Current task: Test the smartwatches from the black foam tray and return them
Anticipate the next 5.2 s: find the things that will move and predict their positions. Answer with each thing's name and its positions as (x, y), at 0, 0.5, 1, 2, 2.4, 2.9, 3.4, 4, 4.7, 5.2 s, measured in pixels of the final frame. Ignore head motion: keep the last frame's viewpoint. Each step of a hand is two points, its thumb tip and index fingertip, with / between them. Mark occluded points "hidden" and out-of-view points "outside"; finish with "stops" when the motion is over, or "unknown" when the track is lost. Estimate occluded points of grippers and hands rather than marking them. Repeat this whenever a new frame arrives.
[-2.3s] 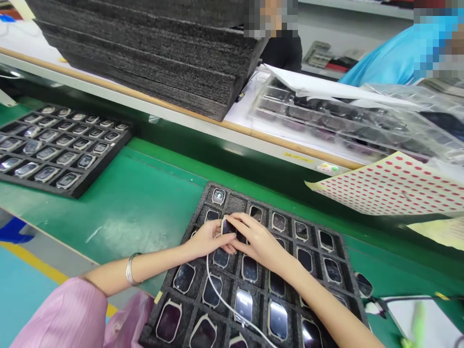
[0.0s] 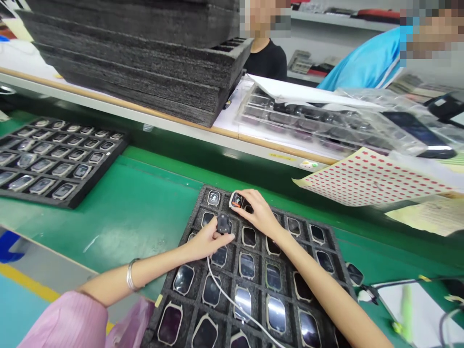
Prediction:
black charging puck with white cable: (223, 224) (228, 230) (233, 237) (232, 242) (234, 244) (233, 245) (233, 245) (237, 235) (240, 233) (233, 239)
silver smartwatch body: hidden hidden (245, 235) (239, 241) (240, 243) (240, 243) (240, 243) (250, 213) (254, 214) (254, 214)
silver smartwatch body: (276, 218) (276, 218) (276, 218) (276, 218) (276, 218) (276, 218) (276, 218) (270, 221) (263, 224) (240, 238)

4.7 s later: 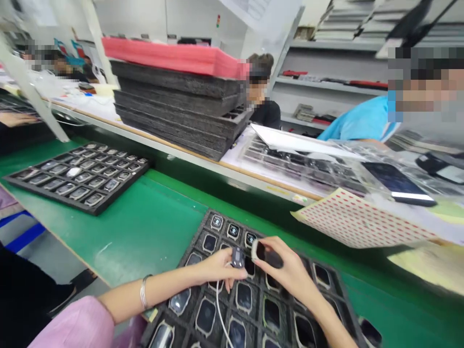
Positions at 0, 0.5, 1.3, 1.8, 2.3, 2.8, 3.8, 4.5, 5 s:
black charging puck with white cable: (238, 257) (231, 263) (231, 268) (236, 267) (231, 270) (231, 271) (232, 267) (232, 270) (232, 272)
silver smartwatch body: (260, 251) (238, 262) (238, 266) (244, 265) (239, 266) (239, 269) (240, 264) (238, 267) (238, 270)
left hand: (251, 276)/(243, 263) (245, 270)/(242, 264) (245, 273)/(242, 269) (241, 260)/(239, 279) (242, 271)/(241, 272) (242, 277)/(243, 276) (243, 270)/(242, 270) (241, 271)/(241, 268) (241, 274)/(234, 273)
right hand: (258, 258)/(258, 246) (238, 271)/(235, 254) (234, 276)/(235, 258) (234, 267)/(236, 258) (235, 280)/(235, 257) (244, 279)/(236, 260) (242, 275)/(236, 252) (236, 281)/(235, 255) (238, 282)/(233, 259)

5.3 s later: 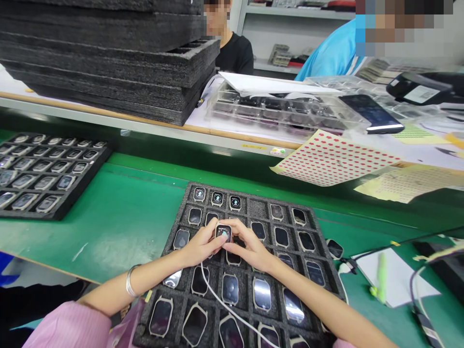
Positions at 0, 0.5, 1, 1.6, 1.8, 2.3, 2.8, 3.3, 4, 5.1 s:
silver smartwatch body: (224, 234) (223, 231) (223, 239) (224, 232) (225, 232) (230, 225) (226, 233) (223, 232) (224, 235) (226, 236)
right hand: (225, 244)/(219, 223) (225, 243)/(219, 222) (230, 236)/(220, 223) (223, 244)/(219, 220) (224, 241)/(220, 220) (228, 233)/(226, 214) (226, 239)/(221, 223) (225, 242)/(218, 222) (226, 246)/(220, 226) (230, 231)/(226, 229)

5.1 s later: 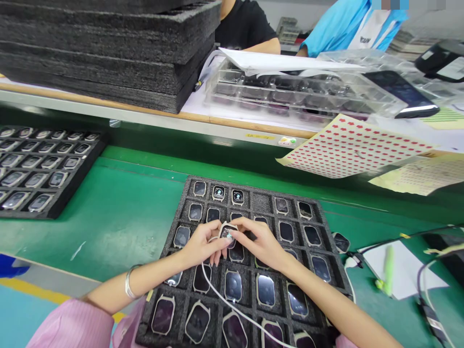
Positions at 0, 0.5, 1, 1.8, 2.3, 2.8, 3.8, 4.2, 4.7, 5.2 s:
black charging puck with white cable: (222, 237) (226, 239) (226, 240) (227, 248) (226, 251) (226, 250) (233, 263) (238, 272) (285, 272) (247, 266)
silver smartwatch body: (228, 235) (227, 232) (228, 232) (230, 242) (230, 245) (232, 243) (235, 257) (360, 243) stops
silver smartwatch body: (282, 206) (282, 206) (282, 206) (282, 206) (282, 206) (282, 206) (282, 206) (282, 206) (282, 206) (270, 218)
left hand: (232, 240)/(225, 239) (231, 235)/(227, 241) (228, 230)/(227, 245) (232, 252)/(230, 249) (233, 256)/(231, 250) (234, 255)/(231, 251) (240, 273)/(247, 254) (235, 287)/(237, 263) (290, 284)/(274, 277) (254, 280)/(247, 275)

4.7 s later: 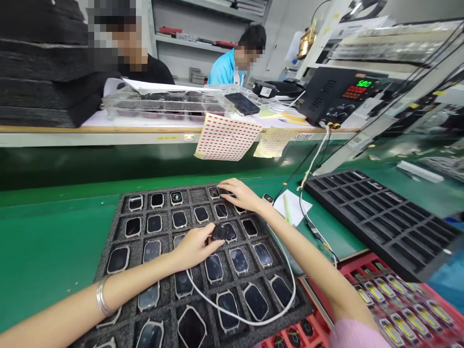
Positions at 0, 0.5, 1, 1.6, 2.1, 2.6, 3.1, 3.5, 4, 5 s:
black charging puck with white cable: (219, 233) (189, 243) (180, 239) (181, 246) (182, 248) (183, 250) (183, 249) (192, 243) (198, 233) (194, 251)
silver smartwatch body: (214, 192) (208, 202) (189, 233) (188, 243) (188, 245) (188, 245) (189, 246) (211, 202) stops
silver smartwatch body: (223, 189) (223, 189) (223, 189) (223, 189) (223, 189) (223, 189) (223, 189) (223, 193) (224, 197) (202, 246)
left hand: (224, 240)/(213, 242) (194, 251)/(191, 252) (193, 247)/(194, 235) (191, 244)/(190, 246) (191, 246)/(192, 245) (192, 250)/(192, 247) (193, 250)/(196, 243) (200, 259)/(197, 249) (206, 251)/(201, 242) (208, 257)/(203, 248)
right hand: (224, 194)/(217, 187) (204, 207)/(201, 198) (187, 241)/(178, 225) (184, 257)/(179, 228) (184, 257)/(180, 230) (184, 260)/(181, 233) (185, 262)/(180, 236) (211, 205)/(210, 189) (222, 204)/(222, 195) (196, 263)/(193, 240)

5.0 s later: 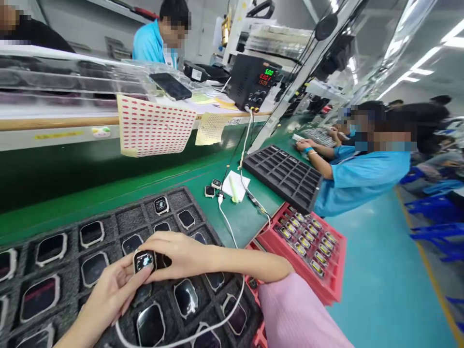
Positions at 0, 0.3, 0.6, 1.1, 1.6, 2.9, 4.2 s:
black charging puck with white cable: (140, 268) (139, 260) (136, 261) (137, 262) (137, 262) (149, 246) (132, 262)
silver smartwatch body: (144, 262) (145, 254) (142, 254) (144, 254) (145, 255) (175, 195) (175, 195)
silver smartwatch body: (186, 219) (186, 219) (186, 219) (186, 219) (186, 219) (170, 233) (139, 255)
left hand: (157, 267)/(153, 256) (154, 255)/(153, 252) (152, 255)/(150, 253) (151, 258)/(155, 248) (152, 258)/(154, 250) (163, 267)/(158, 254) (149, 254)/(151, 249)
right hand: (145, 280)/(137, 255) (144, 271)/(135, 249) (143, 268)/(132, 246) (143, 268)/(133, 246) (143, 267)/(132, 247) (171, 244)/(164, 226) (146, 260)/(130, 246)

